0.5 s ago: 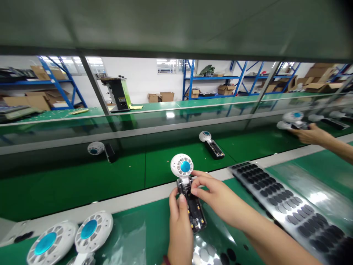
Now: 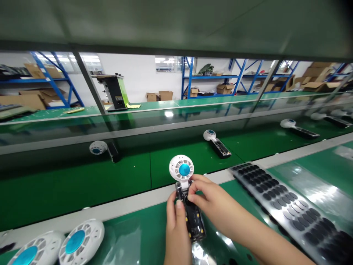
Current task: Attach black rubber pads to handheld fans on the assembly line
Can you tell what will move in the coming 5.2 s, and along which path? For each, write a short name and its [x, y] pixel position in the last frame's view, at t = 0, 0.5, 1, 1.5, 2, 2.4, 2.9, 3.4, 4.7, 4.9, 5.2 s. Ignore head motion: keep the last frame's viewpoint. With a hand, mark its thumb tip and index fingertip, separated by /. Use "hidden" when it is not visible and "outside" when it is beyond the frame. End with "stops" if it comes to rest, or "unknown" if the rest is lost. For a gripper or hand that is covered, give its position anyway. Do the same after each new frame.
handheld fan with white head and black handle: [186, 193] [185, 193] [183, 193] [189, 176] [189, 147] [230, 149] stops
handheld fan with white head and black handle: [107, 149] [107, 149] [107, 149] [107, 149] [107, 149] [136, 143] hidden hidden outside [169, 238] [170, 234]
left hand: [178, 198]/[178, 192] [178, 197]/[178, 192] [174, 197]/[175, 192] [168, 195]/[169, 190] unknown
right hand: [191, 195]/[193, 203] [192, 196]/[192, 204] [188, 195]/[187, 189] [191, 175]/[191, 165] [186, 144]/[188, 139] [150, 149]/[152, 146] [201, 228]/[194, 214] outside [190, 236]/[191, 246] [191, 242]/[191, 250] [191, 243]/[190, 251]

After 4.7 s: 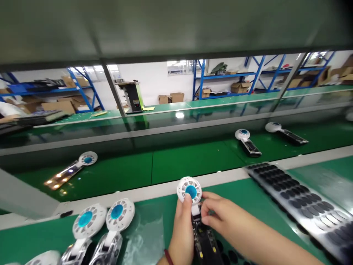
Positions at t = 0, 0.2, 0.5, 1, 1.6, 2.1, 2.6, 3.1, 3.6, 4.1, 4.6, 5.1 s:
handheld fan with white head and black handle: [196, 215] [192, 205] [193, 204] [193, 206] [193, 204] [192, 204] [193, 164] [193, 147] [211, 143] stops
handheld fan with white head and black handle: [72, 170] [72, 170] [72, 170] [72, 170] [72, 170] [72, 170] [72, 170] [124, 161] [164, 158] [199, 199] [183, 194] [190, 194]
left hand: [186, 192]/[192, 187] [190, 192]/[192, 189] [192, 192]/[192, 189] [191, 191]/[192, 190] [190, 192]/[194, 191] [188, 192]/[195, 192] [183, 186]/[172, 170] [124, 163]/[123, 163] [165, 163]/[173, 169] [197, 205]/[201, 209] [181, 200]/[191, 203] [180, 202]/[190, 201]
right hand: [206, 218]/[208, 225] [207, 225]/[208, 229] [207, 225]/[206, 230] [207, 227]/[206, 231] [209, 230]/[205, 232] [207, 231]/[200, 201] unknown

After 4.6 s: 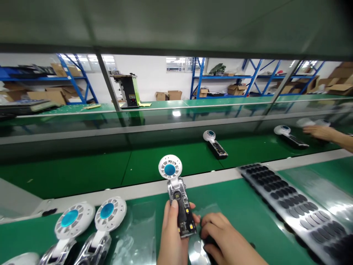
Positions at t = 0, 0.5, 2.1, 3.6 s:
handheld fan with white head and black handle: [177, 194] [184, 194] stops
right hand: [214, 245]/[201, 243] [204, 213]/[208, 220] [192, 197]/[191, 202] [183, 197]/[182, 180]

